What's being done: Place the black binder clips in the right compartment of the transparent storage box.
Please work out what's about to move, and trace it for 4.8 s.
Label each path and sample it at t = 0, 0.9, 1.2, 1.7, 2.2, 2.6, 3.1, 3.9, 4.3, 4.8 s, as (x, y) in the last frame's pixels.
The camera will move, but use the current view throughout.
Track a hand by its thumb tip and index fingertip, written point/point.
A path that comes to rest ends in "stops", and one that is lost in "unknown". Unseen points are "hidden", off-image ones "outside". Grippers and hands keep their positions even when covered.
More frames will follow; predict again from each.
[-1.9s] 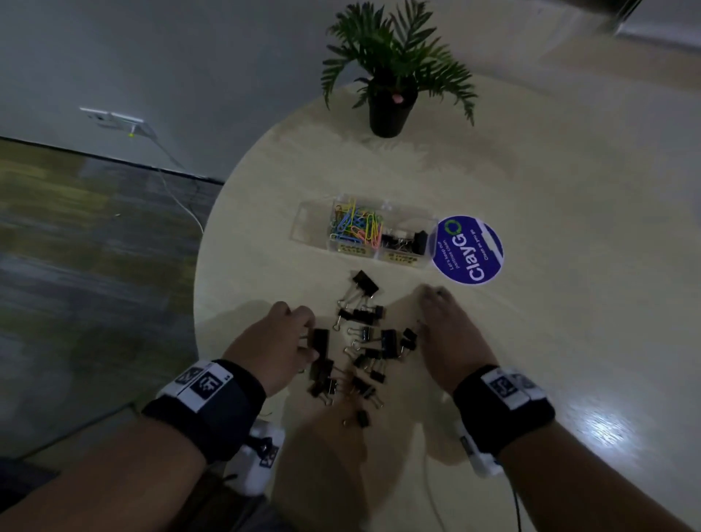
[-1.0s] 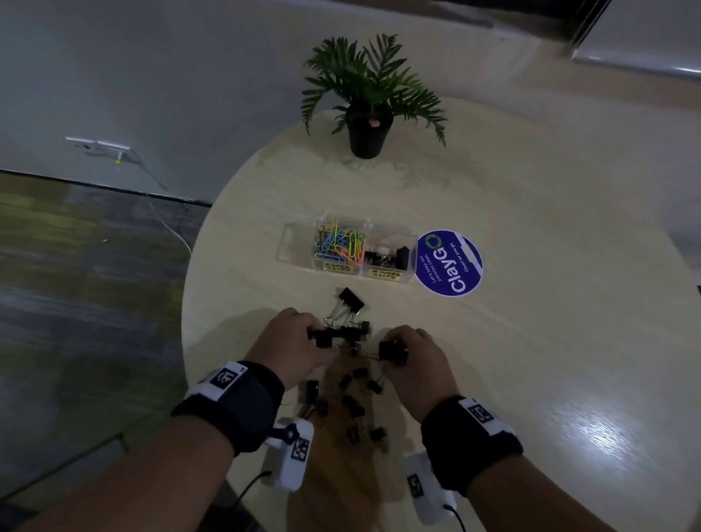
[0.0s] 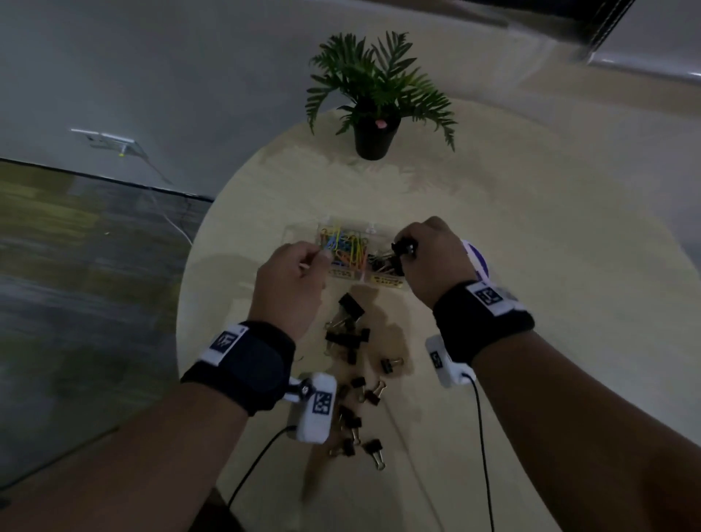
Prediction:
black binder clip: (310, 397) (316, 390) (323, 382) (344, 292) hidden hidden hidden hidden hidden hidden
small black binder clip: (388, 365) (378, 386) (375, 393) (430, 343) (425, 247) hidden hidden hidden hidden hidden
small black binder clip: (372, 396) (372, 396) (372, 396) (372, 396) (372, 396) (372, 396) (372, 396) (366, 401) (398, 390) (429, 351)
small black binder clip: (338, 393) (338, 393) (338, 393) (338, 393) (338, 393) (338, 393) (338, 393) (329, 390) (330, 388) (332, 363)
small black binder clip: (358, 383) (358, 383) (358, 383) (358, 383) (358, 383) (358, 383) (358, 383) (358, 383) (345, 386) (342, 376)
left hand: (325, 250)/(329, 260) (322, 400)/(324, 372) (330, 387)/(333, 366) (356, 300)/(356, 297) (359, 258)/(360, 246) (314, 426)/(315, 396) (317, 421)/(314, 416) (325, 391)/(340, 370) (335, 393)/(341, 374) (336, 376)/(338, 365)
right hand: (407, 253)/(398, 243) (366, 400)/(362, 381) (374, 397)/(374, 383) (418, 345)/(413, 345) (417, 246)/(410, 251) (398, 313)/(398, 302) (384, 443)/(380, 426) (366, 398)/(360, 392) (395, 392)/(384, 387) (416, 354)/(410, 349)

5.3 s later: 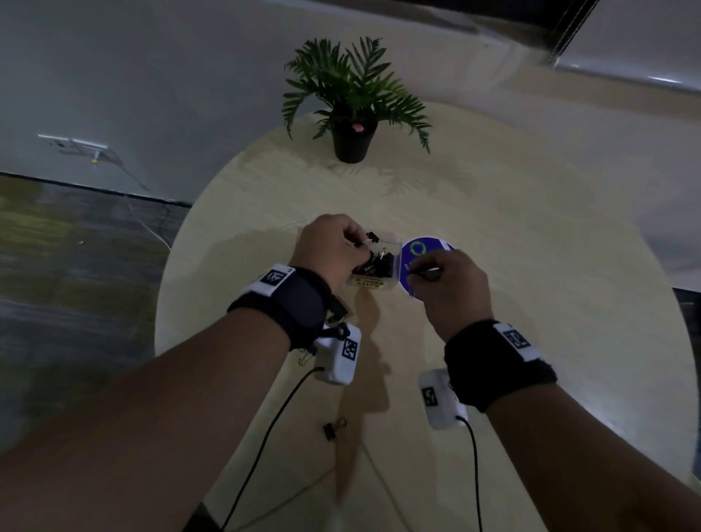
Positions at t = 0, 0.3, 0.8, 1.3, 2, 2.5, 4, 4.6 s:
small black binder clip: (430, 273) (399, 242) hidden hidden hidden hidden hidden hidden
large black binder clip: (335, 308) (335, 308) (333, 318) (343, 331) (358, 338) (430, 291) hidden hidden
large black binder clip: (320, 347) (320, 347) (320, 347) (320, 347) (320, 347) (320, 347) (320, 347) (293, 355)
small black binder clip: hidden hidden hidden (292, 350) (289, 332) (365, 246) hidden hidden
small black binder clip: (330, 431) (330, 431) (330, 431) (330, 431) (330, 431) (330, 431) (318, 372) (356, 371)
left hand: (367, 248)/(366, 242) (335, 252)/(337, 253) (315, 367)/(335, 341) (291, 362)/(303, 338) (293, 348)/(298, 334) (373, 247)/(376, 240) (270, 343)/(277, 330) (296, 347)/(305, 328)
right hand: (415, 279)/(409, 274) (389, 246)/(387, 244) (356, 330)/(327, 307) (338, 366)/(342, 318) (363, 352)/(356, 327) (421, 308)/(422, 283) (331, 382)/(315, 368) (357, 378)/(350, 369)

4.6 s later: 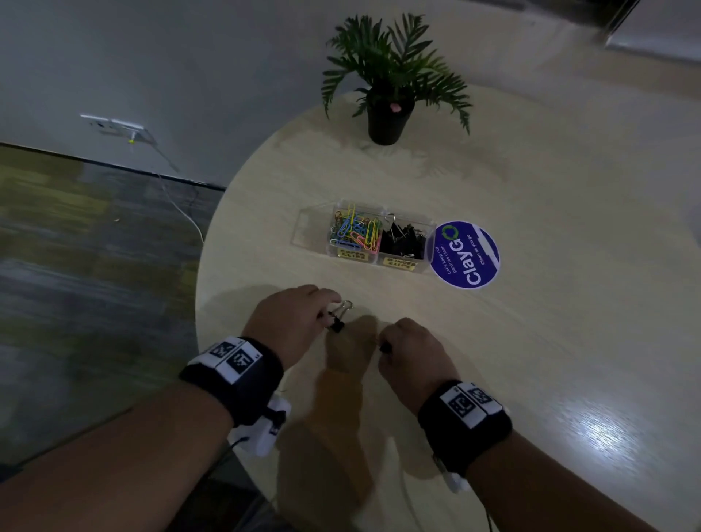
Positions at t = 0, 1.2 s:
large black binder clip: (334, 322) (398, 233)
small black binder clip: (386, 348) (475, 273)
left hand: (329, 320)/(338, 303) (407, 250)/(399, 225)
right hand: (387, 354)/(380, 345) (461, 278)/(457, 267)

